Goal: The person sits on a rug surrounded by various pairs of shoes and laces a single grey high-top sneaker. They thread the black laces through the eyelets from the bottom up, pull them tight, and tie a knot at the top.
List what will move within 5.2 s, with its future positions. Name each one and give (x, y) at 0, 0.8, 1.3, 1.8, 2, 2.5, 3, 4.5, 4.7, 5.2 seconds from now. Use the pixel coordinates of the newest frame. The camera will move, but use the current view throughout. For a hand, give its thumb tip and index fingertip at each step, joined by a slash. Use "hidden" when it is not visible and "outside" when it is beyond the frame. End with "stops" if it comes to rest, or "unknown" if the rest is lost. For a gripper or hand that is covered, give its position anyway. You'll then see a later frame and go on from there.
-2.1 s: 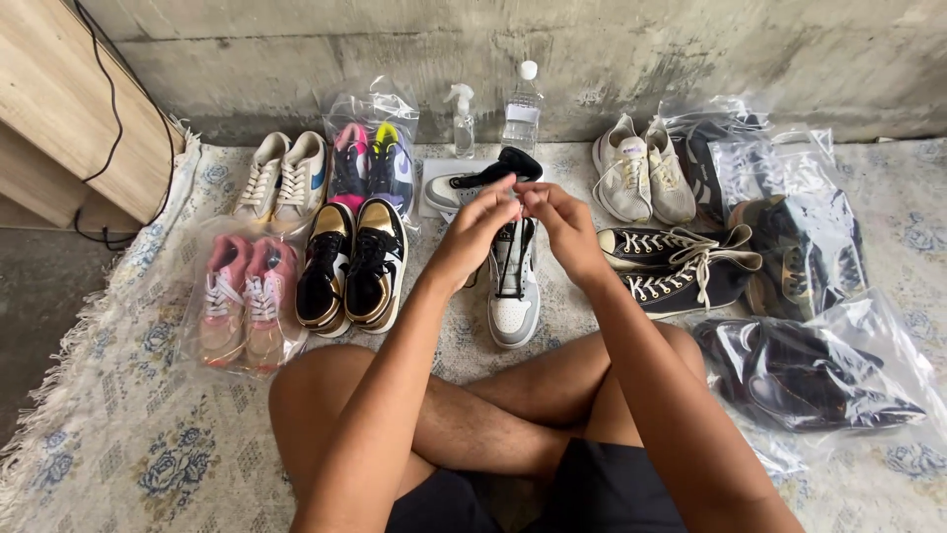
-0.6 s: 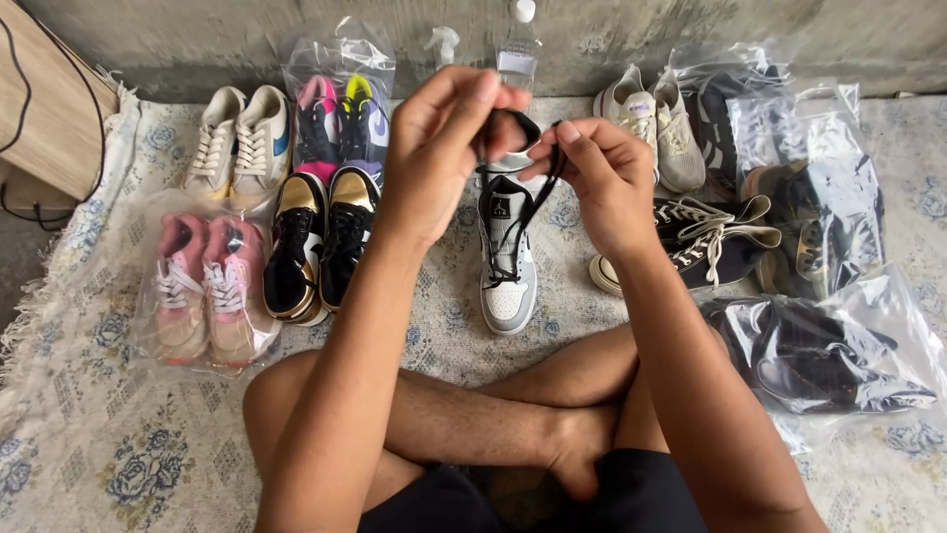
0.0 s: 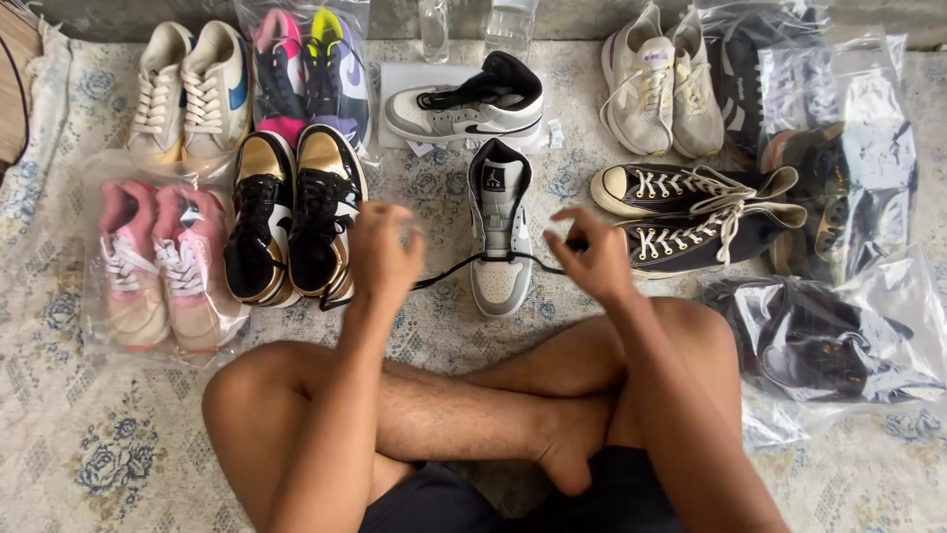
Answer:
black shoelace: (499, 256) (499, 260) (498, 254) (494, 253) (495, 254) (502, 265) (508, 263) (427, 281) (428, 279) (510, 245)
left hand: (414, 227)/(410, 220) (486, 260)/(486, 253) (501, 254)/(492, 259) (492, 261)/(498, 238) (494, 261)/(498, 239) (498, 269)/(501, 241) (485, 241)/(484, 242) (510, 273)/(495, 295) (507, 274)/(495, 291) (506, 246)/(499, 270)
right hand: (547, 236)/(555, 220) (509, 270)/(504, 258) (508, 266)/(511, 260) (501, 265)/(506, 261) (505, 264)/(506, 259) (526, 262)/(534, 244) (510, 268)/(516, 251) (490, 267)/(496, 267) (478, 275)/(482, 276) (528, 243)/(528, 255)

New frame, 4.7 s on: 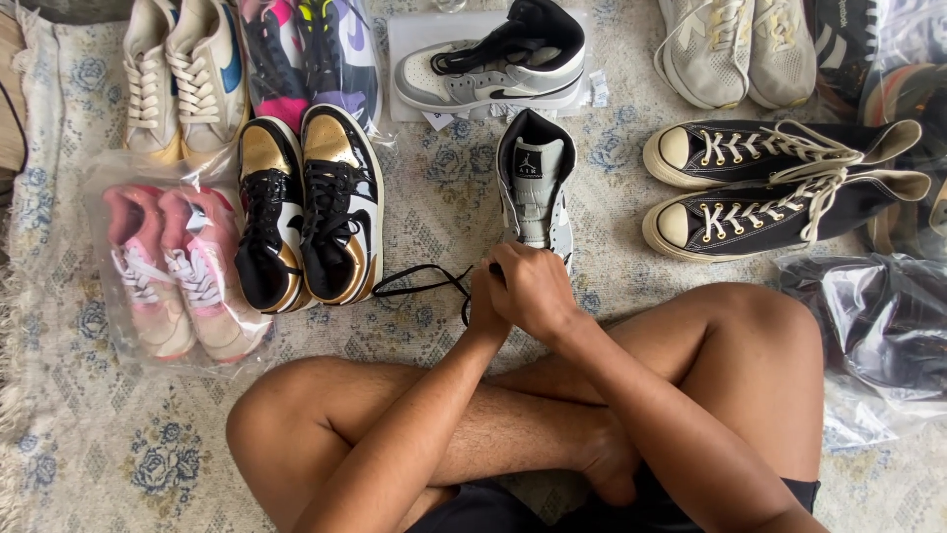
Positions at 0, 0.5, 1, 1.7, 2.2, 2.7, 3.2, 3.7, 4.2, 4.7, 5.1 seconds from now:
black shoelace: (436, 277) (530, 245) (542, 273) (555, 349) (579, 444) (561, 442) (521, 270) (505, 260) (516, 261) (516, 259) (526, 260)
left hand: (527, 268)/(513, 290) (526, 243)/(517, 268) (519, 256)/(520, 277) (592, 254)/(619, 236) (766, 345)/(790, 259) (238, 238)/(278, 302) (502, 287)/(508, 271) (503, 266)/(509, 240) (505, 264)/(509, 241) stops
right hand: (493, 272)/(498, 271) (551, 247)/(552, 261) (567, 245)/(558, 261) (618, 217)/(601, 245) (762, 212)/(704, 209) (820, 170)/(801, 247) (537, 290)/(530, 274) (522, 265)/(530, 261) (551, 272)/(546, 271) (531, 265)/(535, 270) (563, 274)/(559, 274)

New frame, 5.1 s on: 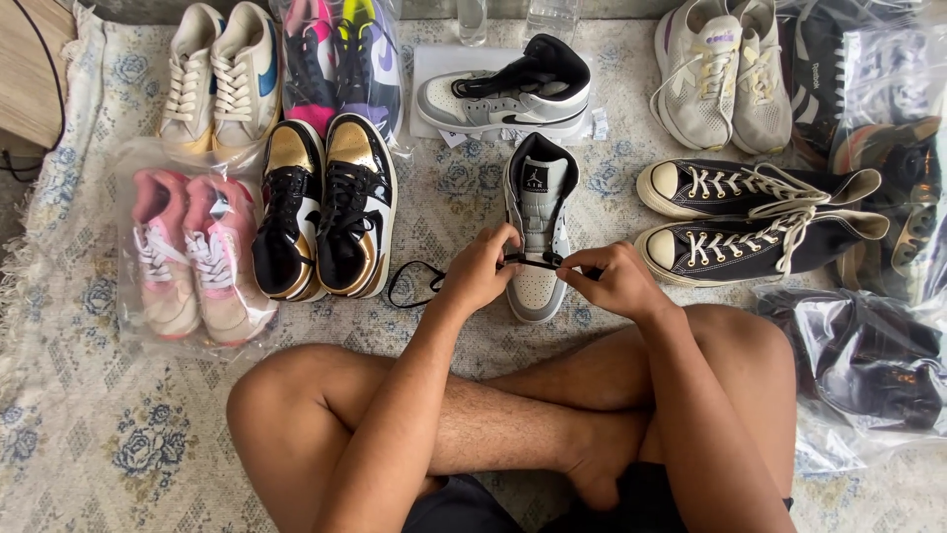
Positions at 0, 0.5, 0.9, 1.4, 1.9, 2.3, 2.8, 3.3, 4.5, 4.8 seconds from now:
black shoelace: (533, 262) (537, 266) (540, 270) (544, 264) (538, 276) (538, 285) (536, 271) (519, 290) (567, 312) (587, 343)
left hand: (517, 267)/(513, 244) (520, 272)/(509, 253) (518, 273)/(513, 270) (522, 261)/(524, 268) (506, 262)/(502, 269) (514, 268)/(512, 271) (528, 257)/(528, 262) (532, 268)/(531, 276) (631, 214)/(621, 204) (663, 197)/(653, 168)
right hand: (567, 274)/(564, 274) (573, 287)/(573, 254) (571, 278)/(577, 261) (568, 252)/(563, 256) (575, 263)/(570, 256) (564, 261)/(571, 275) (557, 259)/(552, 274) (545, 273)/(539, 293) (647, 191)/(625, 219) (712, 186)/(670, 214)

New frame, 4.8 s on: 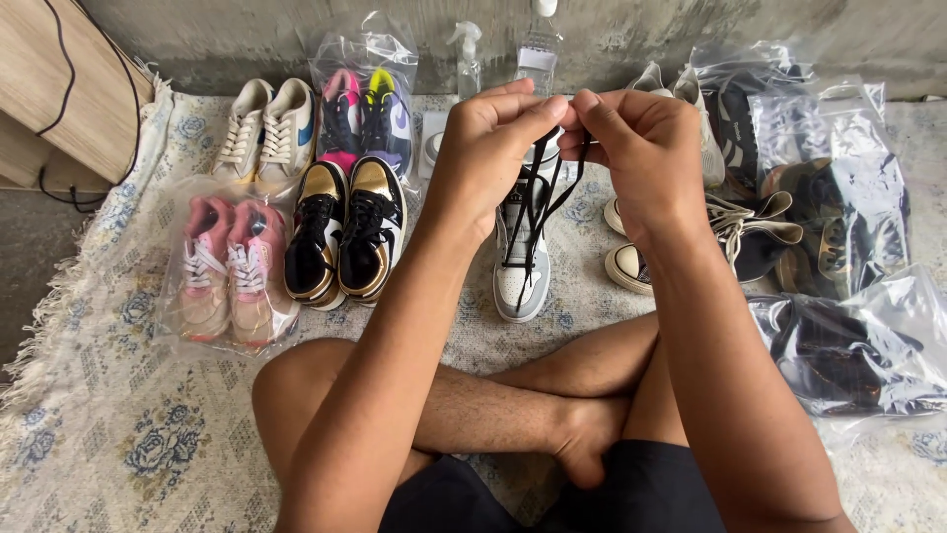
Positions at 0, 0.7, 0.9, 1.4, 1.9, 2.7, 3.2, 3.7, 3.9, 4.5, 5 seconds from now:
black shoelace: (530, 219) (519, 239) (507, 243) (490, 263) (487, 260) (494, 263) (498, 265) (500, 273) (502, 274) (489, 253) (507, 253)
grey and white high-top sneaker: (521, 249) (521, 249) (521, 249) (507, 246) (512, 244) (511, 243) (510, 239) (507, 227) (505, 231) (509, 220) (516, 219)
left hand: (560, 107)/(561, 108) (420, 101)/(410, 124) (403, 179)/(387, 163) (487, 266)/(498, 237) (488, 267)/(501, 238) (491, 276)/(501, 242) (489, 275)/(500, 242) (484, 268)/(498, 233) (486, 270)/(497, 235) (493, 271)/(495, 228) (494, 260)/(485, 266)
right hand: (584, 99)/(567, 120) (647, 129)/(643, 144) (559, 225)/(567, 202) (500, 275)/(503, 261) (506, 270)/(506, 272) (517, 266)/(516, 272) (521, 275)/(521, 277) (523, 266)/(529, 271) (530, 261)/(538, 271) (493, 257)/(497, 268) (529, 247)/(532, 253)

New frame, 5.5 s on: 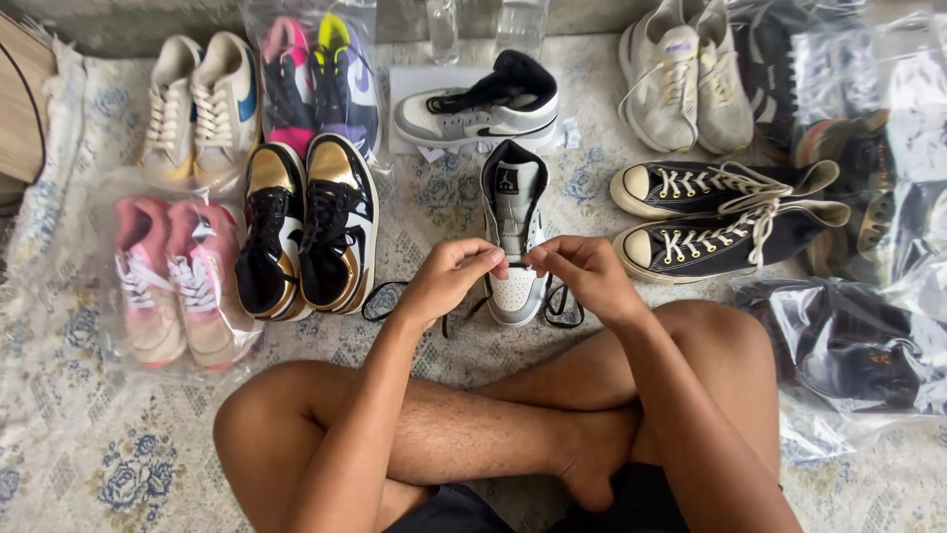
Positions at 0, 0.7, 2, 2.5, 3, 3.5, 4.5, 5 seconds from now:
black shoelace: (516, 265) (533, 258) (547, 280) (546, 278) (552, 270) (547, 275) (500, 253) (514, 239)
left hand: (503, 252)/(511, 262) (551, 156)/(563, 156) (580, 85)/(582, 57) (595, 55)/(602, 43) (599, 73)/(593, 35) (603, 81)/(602, 46) (509, 181)/(502, 214) (473, 238)/(470, 266)
right hand: (532, 252)/(528, 266) (578, 148)/(562, 167) (644, 71)/(613, 102) (654, 52)/(618, 80) (651, 57)/(628, 76) (644, 52)/(622, 71) (518, 244)/(578, 168) (564, 228)/(566, 255)

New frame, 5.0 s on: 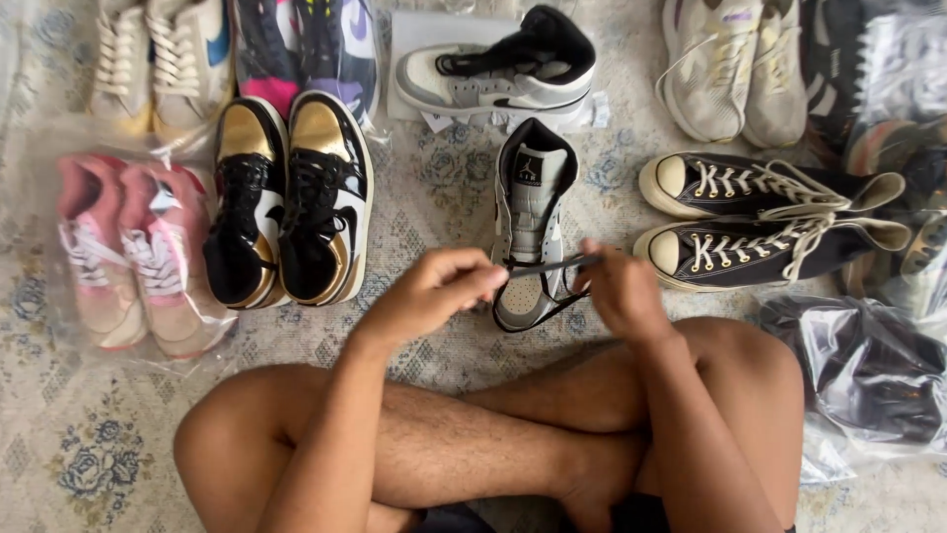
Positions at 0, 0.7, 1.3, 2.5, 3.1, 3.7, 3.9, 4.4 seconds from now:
black shoelace: (536, 268) (513, 259) (553, 278) (531, 295) (529, 268) (530, 274) stops
left hand: (497, 275)/(491, 304) (372, 319)/(359, 344) (529, 302)/(515, 286) (517, 267)/(516, 272) (469, 270)/(463, 254) (511, 273)/(507, 283) (511, 269)/(510, 279) (509, 279)/(505, 280)
right hand: (588, 253)/(586, 280) (621, 214)/(607, 245) (569, 269)/(585, 252) (561, 275)/(561, 277) (583, 267)/(587, 272) (564, 255)/(570, 265) (568, 256)/(567, 264) (557, 277)/(562, 278)

